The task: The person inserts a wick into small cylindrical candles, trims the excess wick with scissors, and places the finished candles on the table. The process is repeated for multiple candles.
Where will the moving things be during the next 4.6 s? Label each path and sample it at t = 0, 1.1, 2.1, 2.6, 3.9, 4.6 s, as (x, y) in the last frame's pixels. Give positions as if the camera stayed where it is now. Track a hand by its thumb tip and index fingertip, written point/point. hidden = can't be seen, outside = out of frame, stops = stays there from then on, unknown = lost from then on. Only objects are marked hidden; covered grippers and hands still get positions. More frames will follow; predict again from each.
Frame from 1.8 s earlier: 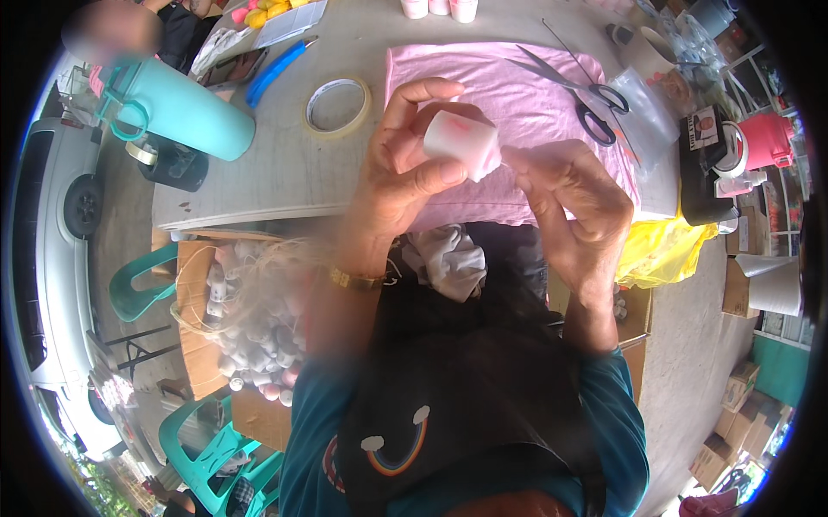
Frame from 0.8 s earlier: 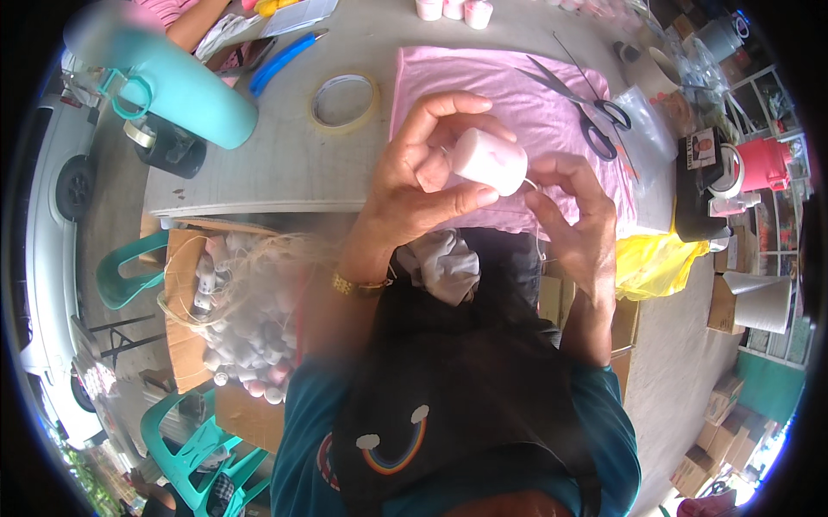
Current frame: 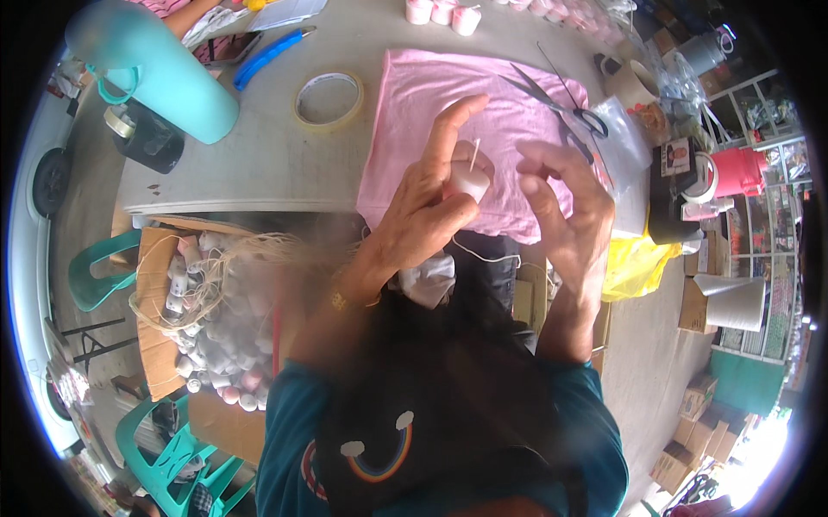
small pale pink candle: (467, 182) hidden (434, 184) hidden hidden hidden
white wick string: (481, 257) (472, 196) (488, 159) (472, 174) (558, 232) (463, 204)
left hand: (471, 210)/(479, 105) (461, 198)/(461, 196) (465, 161)/(462, 151) (470, 170)/(465, 164) (525, 225)/(519, 227) (457, 170)/(452, 177)
right hand: (515, 175)/(527, 143) (476, 211)/(490, 190) (505, 165)/(505, 144) (483, 165)/(494, 157) (584, 225)/(598, 220) (539, 200)/(539, 153)

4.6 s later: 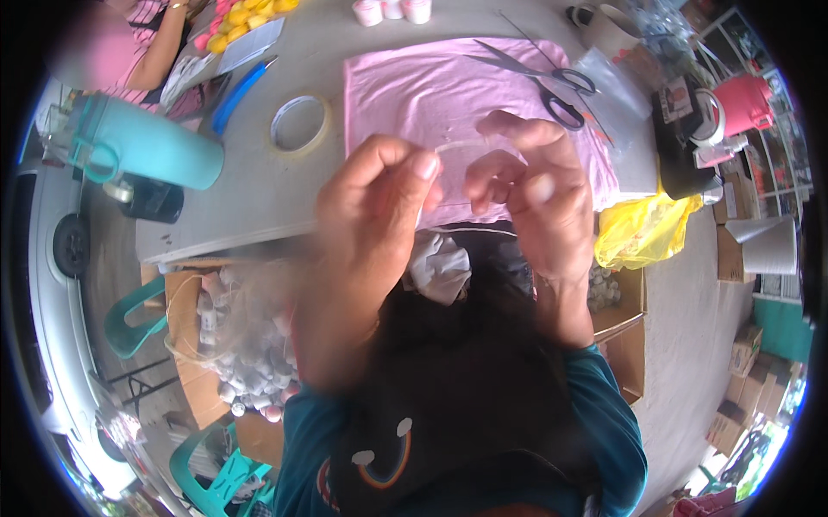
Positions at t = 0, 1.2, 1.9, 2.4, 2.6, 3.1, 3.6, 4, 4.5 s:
small pale pink candle: hidden (387, 174) (387, 175) (380, 177) (382, 178) (384, 177) (385, 180) (360, 168) (288, 169)
white wick string: (446, 194) hidden hidden hidden hidden hidden hidden (419, 204) (451, 137)
left hand: (431, 162)/(432, 170) (436, 146)/(402, 158) (434, 146)/(403, 148) (423, 153)/(399, 154) (424, 157)/(401, 160) (425, 152)/(406, 155) (422, 160)/(402, 164) (408, 159)/(387, 154) (328, 143)/(309, 141)
right hand: (523, 173)/(515, 125) (511, 151)/(490, 186) (485, 156)/(469, 181) (467, 157)/(447, 189) (472, 157)/(449, 188) (469, 158)/(448, 187) (469, 167)/(443, 191) (442, 164)/(422, 193) (484, 126)/(474, 120)

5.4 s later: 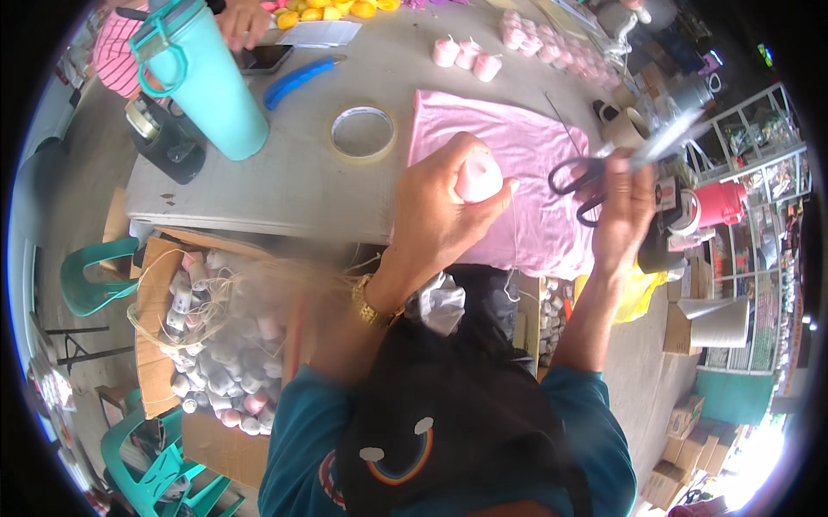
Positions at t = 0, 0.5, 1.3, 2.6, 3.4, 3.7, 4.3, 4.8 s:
small pale pink candle: (479, 176) (503, 202) (501, 214) (516, 191) (514, 193) (506, 193) (512, 213) (493, 244)
black-handled scissors: (625, 165) (688, 203) (602, 163) (663, 243) (672, 274) (547, 230) (493, 233) (544, 218)
left hand: (507, 185)/(485, 168) (525, 201)/(516, 184) (522, 205)/(514, 192) (514, 208)/(523, 170) (532, 204)/(523, 173) (517, 196)/(519, 171) (518, 210)/(529, 192) (510, 215)/(515, 200)
right hand: (614, 159)/(608, 155) (697, 177)/(664, 154) (573, 163)/(568, 155) (667, 213)/(647, 190) (666, 256)/(653, 240) (546, 222)/(510, 203) (497, 221)/(471, 228) (536, 210)/(517, 215)

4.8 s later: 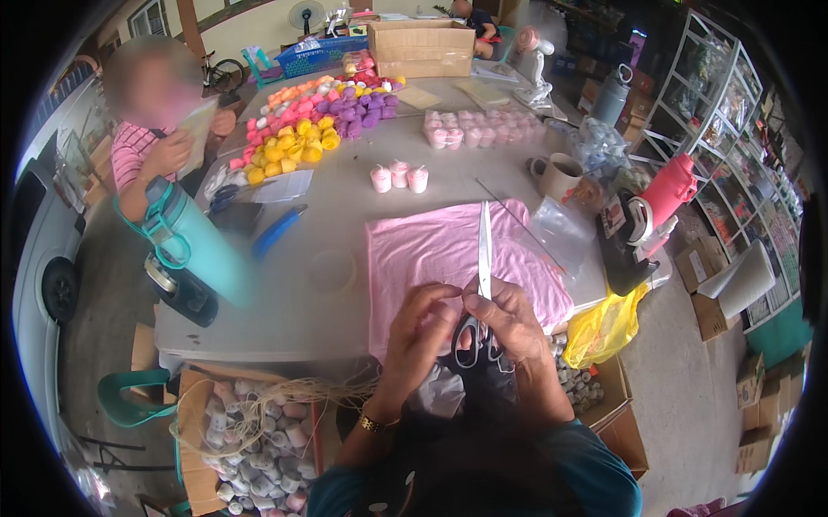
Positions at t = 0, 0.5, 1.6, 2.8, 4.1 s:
small pale pink candle: (435, 335) (436, 356) (381, 322) (431, 292) (376, 321)
white wick string: hidden (448, 293) (456, 298) (472, 331) (445, 314)
black-handled scissors: (484, 297) (475, 295) (491, 368) (531, 297) (465, 369)
left hand: (449, 307)/(455, 292) (444, 323)/(456, 330) (370, 291)/(392, 282) (402, 265)/(428, 279) (379, 277)/(420, 269)
right hand: (469, 295)/(458, 304) (460, 300)/(454, 307) (497, 417)/(464, 408) (512, 273)/(509, 249) (485, 420)/(449, 379)

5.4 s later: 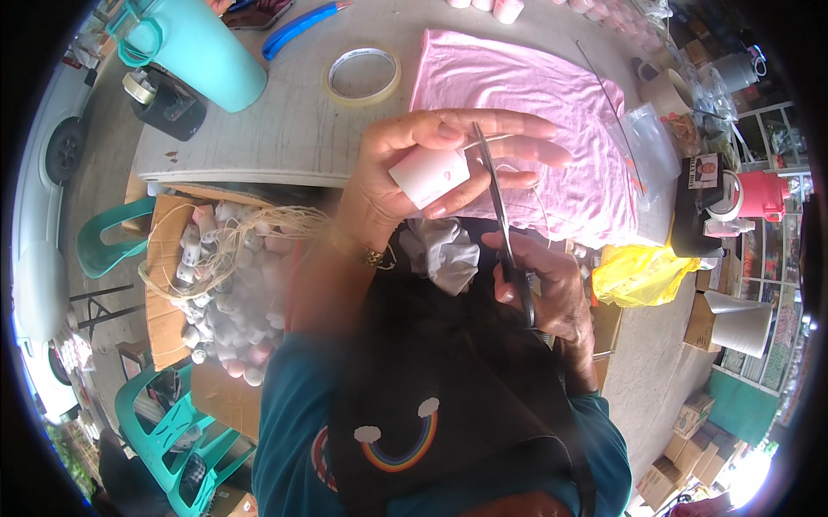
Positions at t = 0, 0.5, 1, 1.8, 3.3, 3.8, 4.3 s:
small pale pink candle: (430, 172) (412, 161) (479, 139) (532, 25) stops
white wick string: (530, 181) (532, 172) (517, 159) (496, 143) (490, 264) (539, 251) hidden
black-handled scissors: (506, 239) (567, 197) (582, 112) stops
left hand: (458, 137)/(545, 126) (432, 124)/(503, 105) (436, 81)/(448, 51) (472, 103)/(482, 89) (234, 216)/(229, 208) (218, 206)/(206, 192) (179, 200)/(159, 187)
right hand: (486, 294)/(489, 236) (555, 232)/(570, 182) (486, 180)/(482, 124) (534, 27)/(546, 10) (514, 198)/(500, 193) (557, 212)/(542, 209) (532, 208)/(510, 192)

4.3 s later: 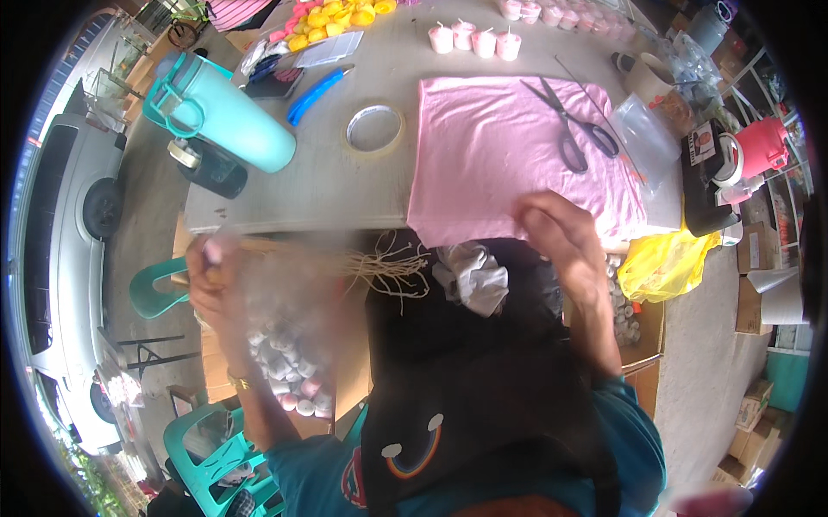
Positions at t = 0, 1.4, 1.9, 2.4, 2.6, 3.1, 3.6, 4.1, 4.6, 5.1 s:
white wick string: hidden (537, 253) (545, 251) (549, 181) (550, 193) (529, 238) (507, 170) (535, 174) (491, 175) (491, 177)
small pale pink candle: (213, 252) (513, 155) (530, 147) (546, 138) (563, 138) (495, 156) (469, 159) (464, 163) (469, 165) (469, 168)
pink cloth: (520, 159) (515, 162) (554, 151) (538, 155) (517, 157) stops
left hand: (230, 250)/(210, 240) (452, 207)/(455, 220) (518, 119)/(526, 110) (471, 135)/(481, 133) (425, 197)/(428, 181) (509, 176)/(485, 126) (482, 173)/(462, 127) (478, 187)/(457, 126) (481, 181)/(468, 130) (466, 181)/(468, 135)
right hand: (527, 218)/(509, 209) (527, 128)/(507, 139) (554, 119)/(531, 115) (579, 125)/(537, 126) (591, 121)/(544, 132) (526, 156)/(513, 151) (507, 177)/(503, 153) (505, 168)/(506, 154) (501, 180)/(493, 161) (502, 184)/(496, 166)

